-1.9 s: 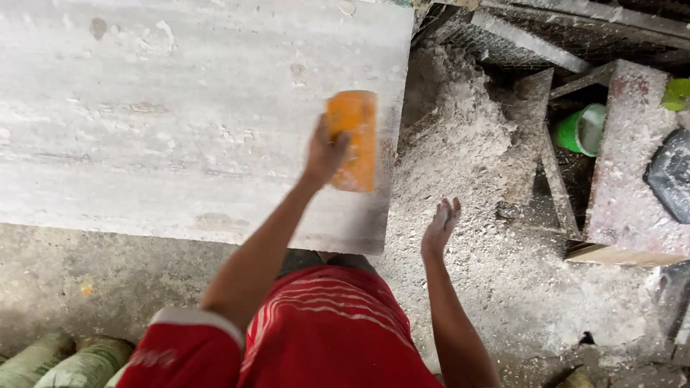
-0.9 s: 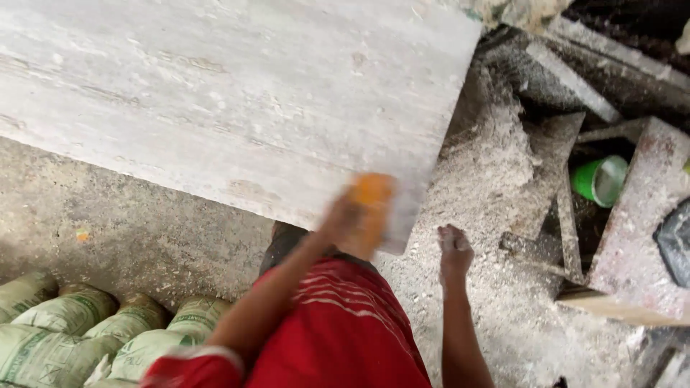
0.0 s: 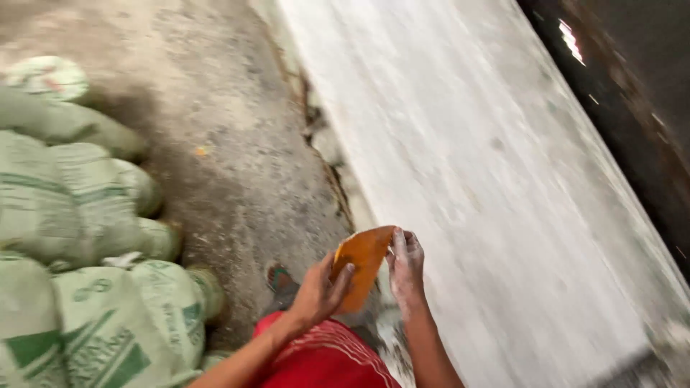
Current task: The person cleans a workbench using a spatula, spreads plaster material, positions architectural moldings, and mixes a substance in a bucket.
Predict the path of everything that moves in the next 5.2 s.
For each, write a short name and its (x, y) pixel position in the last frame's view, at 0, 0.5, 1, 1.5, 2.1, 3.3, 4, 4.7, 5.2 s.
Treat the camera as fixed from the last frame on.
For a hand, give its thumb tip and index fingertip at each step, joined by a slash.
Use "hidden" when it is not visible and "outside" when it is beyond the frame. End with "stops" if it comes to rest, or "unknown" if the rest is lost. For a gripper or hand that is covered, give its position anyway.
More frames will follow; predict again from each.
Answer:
orange plastic scraper: (362, 264) (127, 155) (64, 28) outside outside outside outside outside outside
left hand: (351, 268)/(350, 264) (118, 164)/(125, 165) (52, 34)/(49, 41) outside outside outside outside outside outside
right hand: (399, 231)/(397, 238) (205, 163)/(210, 171) (206, 63)/(206, 70) outside outside outside outside outside outside

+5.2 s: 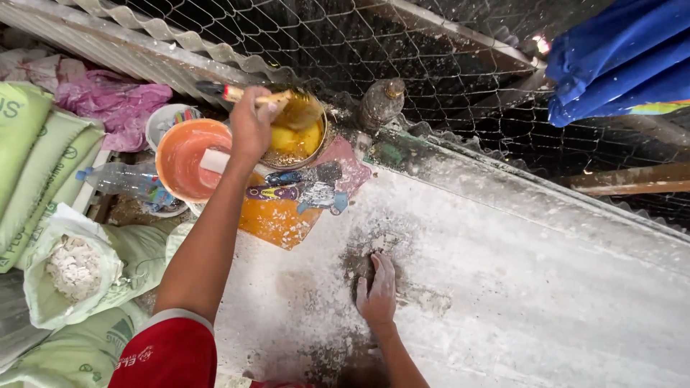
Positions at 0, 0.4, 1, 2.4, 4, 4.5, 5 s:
wide paintbrush: (275, 103) (253, 111) (291, 113) (296, 105) (296, 105) (296, 105) hidden
long teal-green molding mold: (544, 205) (544, 205) (544, 205) (544, 205) (557, 352) outside outside
left hand: (267, 105)/(272, 98) (247, 116)/(251, 104) (280, 103)/(284, 106) (377, 161)/(365, 150) unknown
right hand: (364, 277)/(373, 257) (363, 275)/(371, 257) (365, 275)/(374, 257) (366, 276)/(374, 258) (537, 360)/(530, 372) outside outside

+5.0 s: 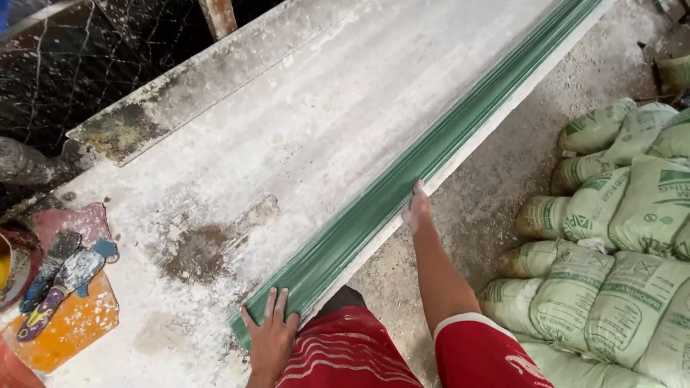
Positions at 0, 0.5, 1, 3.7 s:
long teal-green molding mold: (431, 162) (419, 173) (418, 169) (445, 144)
left hand: (285, 326)/(291, 323) (287, 328)/(293, 325) (251, 330)/(244, 325) (222, 315)/(227, 344)
right hand: (420, 180)/(421, 198) (415, 192)/(409, 219) (415, 190)/(419, 200) (433, 192)/(446, 192)

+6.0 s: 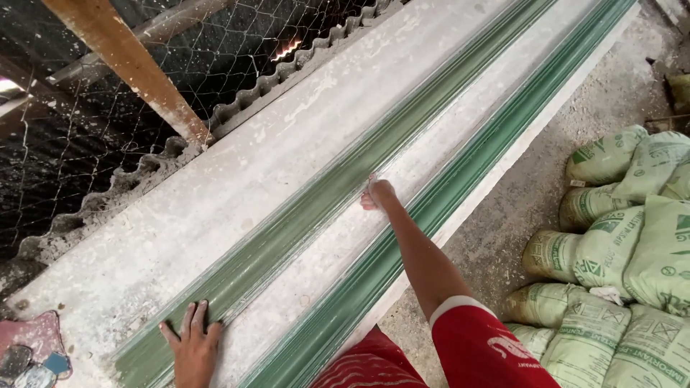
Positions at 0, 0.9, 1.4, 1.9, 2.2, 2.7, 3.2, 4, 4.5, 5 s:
long olive-green molding mold: (361, 167) (342, 185) (340, 179) (293, 214) stops
left hand: (219, 339)/(217, 330) (197, 337)/(189, 327) (143, 356)/(150, 371) outside outside outside outside outside outside outside
right hand: (378, 191)/(367, 197) (383, 169)/(380, 182) (383, 165)/(373, 174) (343, 211)/(343, 216) outside outside outside outside outside outside/(2, 366)

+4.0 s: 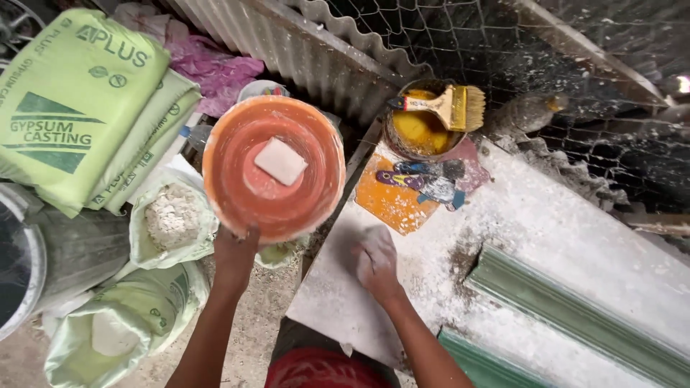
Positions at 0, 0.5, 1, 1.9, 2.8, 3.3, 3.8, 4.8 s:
wide paintbrush: (445, 107) (445, 107) (445, 107) (446, 90) (365, 97) (339, 270) (343, 273) (351, 279)
orange plastic bucket: (274, 169) (363, 257) (366, 265) (365, 266) (365, 253) (341, 276) (339, 275) (375, 302)
small white plastic scoop: (280, 162) (349, 245) (496, 179) (482, 182) stops
left hand: (260, 225)/(253, 215) (325, 307)/(318, 297) (294, 173)/(282, 176) (447, 101)/(442, 91) (369, 95)/(363, 78) (337, 258)/(333, 250) (358, 278)/(349, 267) (351, 272)/(342, 271)
right hand: (365, 244)/(353, 248) (349, 257)/(362, 242) (487, 199)/(498, 196) (423, 294)/(425, 277) (408, 293)/(398, 274) (390, 319)/(388, 272) (384, 320)/(391, 271) (409, 346)/(422, 281)

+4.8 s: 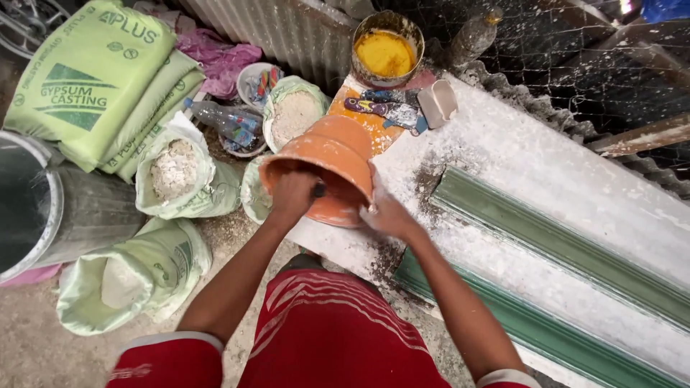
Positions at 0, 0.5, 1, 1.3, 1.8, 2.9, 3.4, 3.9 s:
wide paintbrush: (318, 190) (315, 194) (322, 219) (324, 218) (326, 216) (321, 172) (321, 188) (316, 210)
orange plastic bucket: (321, 170) (313, 164) (318, 172) (315, 173) (321, 178) (310, 192) (306, 192) (302, 193)
left hand: (320, 187)/(312, 187) (330, 200)/(325, 199) (332, 225)/(335, 206) (320, 195)/(315, 199) (343, 219)/(336, 221) (324, 187)/(318, 191) (314, 181)/(309, 187) (317, 220)/(316, 215)
right hand: (354, 213)/(368, 161) (352, 221)/(365, 175) (344, 232)/(366, 185) (360, 217)/(365, 170) (360, 216)/(376, 192) (329, 143)/(321, 135) (305, 140)/(302, 133) (294, 134)/(292, 128)

